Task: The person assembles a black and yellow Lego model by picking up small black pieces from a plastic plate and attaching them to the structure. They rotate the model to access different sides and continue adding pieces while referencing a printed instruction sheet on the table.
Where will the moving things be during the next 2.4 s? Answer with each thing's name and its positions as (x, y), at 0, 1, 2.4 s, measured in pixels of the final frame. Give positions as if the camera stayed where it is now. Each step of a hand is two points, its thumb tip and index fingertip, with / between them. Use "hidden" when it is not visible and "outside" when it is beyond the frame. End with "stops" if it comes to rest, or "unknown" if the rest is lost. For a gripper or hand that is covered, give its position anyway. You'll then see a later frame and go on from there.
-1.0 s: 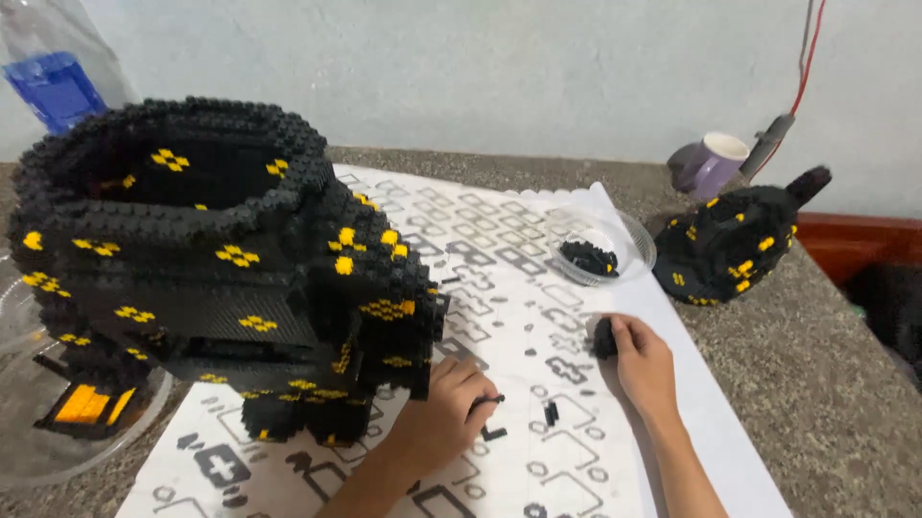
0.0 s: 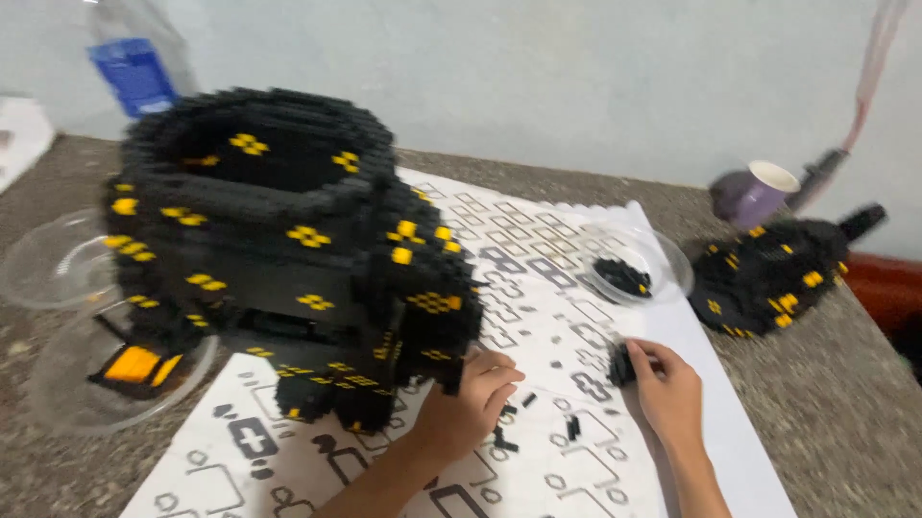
large black and yellow Lego body: (288, 259) (288, 259) (351, 235)
small black Lego subassembly: (621, 364) (619, 370) (601, 376)
left hand: (511, 382)/(519, 374) (509, 400)/(512, 376) (341, 330)/(298, 253)
right hand: (633, 348)/(626, 346) (628, 348)/(620, 344) (415, 338)/(422, 317)

